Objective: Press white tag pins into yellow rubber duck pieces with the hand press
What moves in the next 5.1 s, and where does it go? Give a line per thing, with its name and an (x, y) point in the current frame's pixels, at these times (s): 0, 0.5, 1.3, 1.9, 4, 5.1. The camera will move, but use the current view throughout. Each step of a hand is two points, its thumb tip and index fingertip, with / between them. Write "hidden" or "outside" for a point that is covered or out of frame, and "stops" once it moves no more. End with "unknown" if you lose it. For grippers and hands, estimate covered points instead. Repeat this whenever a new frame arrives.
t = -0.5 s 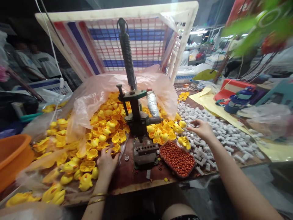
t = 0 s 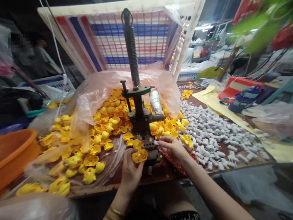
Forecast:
yellow duck half shell: (140, 156) (140, 155) (131, 149) (136, 146) (130, 141) hidden
small white plastic pin piece: (156, 142) (145, 165) hidden hidden hidden hidden
left hand: (142, 158)/(138, 152) (140, 158)/(134, 149) (137, 152)/(135, 145) (137, 149)/(137, 146) unknown
right hand: (158, 143)/(157, 142) (146, 158)/(150, 157) (166, 146)/(165, 149) (148, 152)/(145, 152) (199, 131)/(196, 130) (144, 153)/(142, 152)

